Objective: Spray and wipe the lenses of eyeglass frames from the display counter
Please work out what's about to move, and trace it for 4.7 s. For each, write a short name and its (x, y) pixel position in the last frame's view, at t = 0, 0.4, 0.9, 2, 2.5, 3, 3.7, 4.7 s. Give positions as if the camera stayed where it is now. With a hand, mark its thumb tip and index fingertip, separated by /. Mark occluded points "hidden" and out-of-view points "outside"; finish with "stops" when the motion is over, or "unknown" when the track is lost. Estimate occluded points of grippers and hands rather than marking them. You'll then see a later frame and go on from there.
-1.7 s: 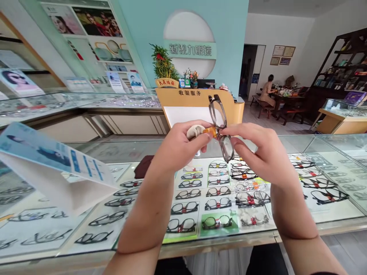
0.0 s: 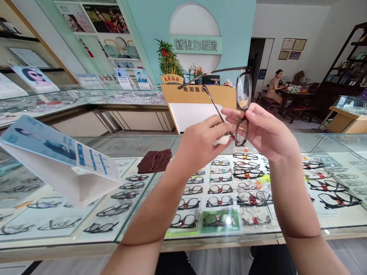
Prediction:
dark-framed eyeglasses: (242, 112) (257, 100) (262, 98) hidden hidden (320, 97) (239, 143) (224, 150)
cream cleaning cloth: (222, 140) (220, 139) (204, 166) (207, 169) stops
small white spray bottle: (200, 148) (200, 148) (200, 148) (200, 148) (199, 146) (198, 143) (211, 153) (208, 159)
left hand: (232, 135)/(234, 132) (233, 137)/(227, 130) (225, 163)/(213, 163) (200, 147)/(193, 139) (205, 150)/(202, 139) (205, 147)/(202, 133) (215, 146)/(213, 141) (212, 144)/(212, 159)
right hand: (242, 108)/(246, 120) (261, 92)/(245, 104) (261, 95)/(257, 101) unknown

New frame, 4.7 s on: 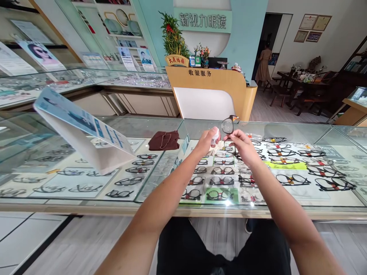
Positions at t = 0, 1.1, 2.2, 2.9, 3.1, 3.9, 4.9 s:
dark-framed eyeglasses: (229, 132) (238, 130) (238, 130) (238, 130) (237, 130) (235, 132) (240, 130)
cream cleaning cloth: (216, 147) (216, 147) (217, 146) (216, 147) (217, 147) (215, 142) (235, 138)
small white spray bottle: (214, 137) hidden (189, 131) stops
right hand: (228, 133)/(232, 139) (238, 127)/(241, 132) (238, 126)/(241, 132) (237, 127)/(241, 133) (237, 127)/(240, 133) (234, 129)/(238, 134) (237, 128)/(240, 134)

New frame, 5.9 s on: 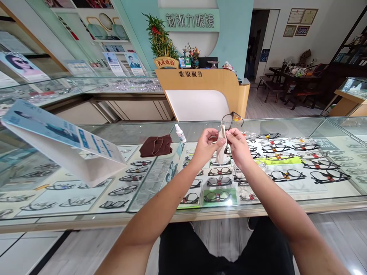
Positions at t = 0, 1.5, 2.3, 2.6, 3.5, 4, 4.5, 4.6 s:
dark-framed eyeglasses: (228, 128) (227, 128) (228, 127) (224, 129) (218, 134) stops
cream cleaning cloth: (221, 142) (222, 141) (222, 142) (220, 145) (214, 138) (211, 134) (208, 135) (208, 135)
left hand: (227, 139)/(218, 133) (231, 144)/(226, 143) (227, 141)/(225, 145) (233, 147)/(227, 140) unknown
right hand: (224, 130)/(228, 135) (227, 128)/(229, 132) (228, 126)/(228, 131) (224, 129)/(223, 134) (219, 139)/(222, 142) stops

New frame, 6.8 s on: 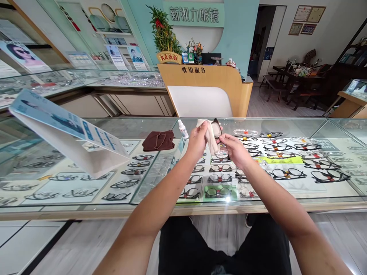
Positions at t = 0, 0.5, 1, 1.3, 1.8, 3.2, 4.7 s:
dark-framed eyeglasses: (218, 138) (225, 133) (234, 127) (231, 130) (231, 131) (223, 122) (229, 69)
cream cleaning cloth: (209, 134) (209, 134) (207, 127) (201, 124) (208, 130) (191, 120) (170, 73)
left hand: (209, 119)/(212, 127) (206, 118)/(210, 124) (210, 126)/(206, 130) (209, 126)/(205, 122) (208, 127)/(202, 125) (222, 130)/(200, 112) (220, 87)/(192, 55)
right hand: (217, 137)/(219, 142) (225, 131)/(226, 135) (234, 121)/(236, 130) (232, 126)/(232, 134) (231, 127)/(233, 135) (228, 135)/(241, 111) (254, 89)/(266, 57)

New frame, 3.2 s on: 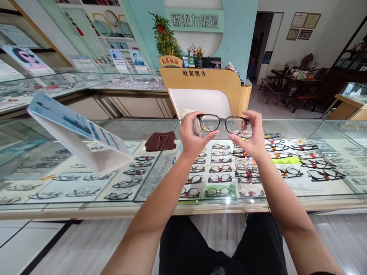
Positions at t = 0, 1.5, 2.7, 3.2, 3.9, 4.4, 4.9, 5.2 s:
dark-framed eyeglasses: (222, 123) (228, 76) (229, 80) stops
cream cleaning cloth: (192, 121) (176, 79) (168, 73) stops
left hand: (221, 131)/(201, 114) (219, 91)/(195, 64) (228, 96)/(194, 63) (228, 96)/(197, 61) (217, 96)/(192, 64) (219, 97)/(194, 62) (221, 102)/(196, 65) (221, 103)/(194, 62)
right hand: (227, 135)/(239, 113) (250, 93)/(259, 66) (246, 101)/(251, 78) (240, 100)/(246, 83) (239, 93)/(257, 64) (239, 96)/(250, 72) (239, 97)/(244, 81) (240, 96)/(247, 75)

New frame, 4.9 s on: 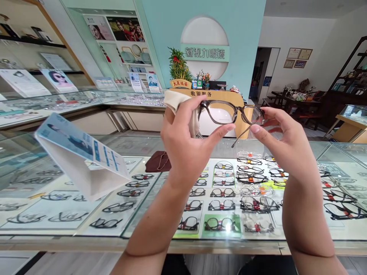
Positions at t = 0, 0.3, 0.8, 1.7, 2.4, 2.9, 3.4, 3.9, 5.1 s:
dark-framed eyeglasses: (236, 113) (238, 112) (240, 105) (234, 105) (236, 108) (240, 113) (241, 112) (237, 113) (249, 138)
cream cleaning cloth: (181, 107) (180, 106) (192, 108) (181, 107) (183, 108) (185, 109) (188, 109) (200, 124) (217, 154)
left hand: (231, 131)/(208, 98) (230, 132)/(207, 96) (224, 127)/(207, 90) (222, 121)/(191, 88) (224, 125)/(192, 89) (225, 130)/(194, 93) (231, 129)/(199, 92) (230, 123)/(203, 98) (227, 114)/(232, 120)
right hand: (249, 126)/(253, 110) (250, 126)/(256, 105) (249, 126)/(282, 83) (249, 124)/(282, 75) (278, 108)/(268, 96) (290, 108)/(266, 99) (292, 107)/(266, 98) (285, 110)/(263, 108) (240, 141)/(231, 118)

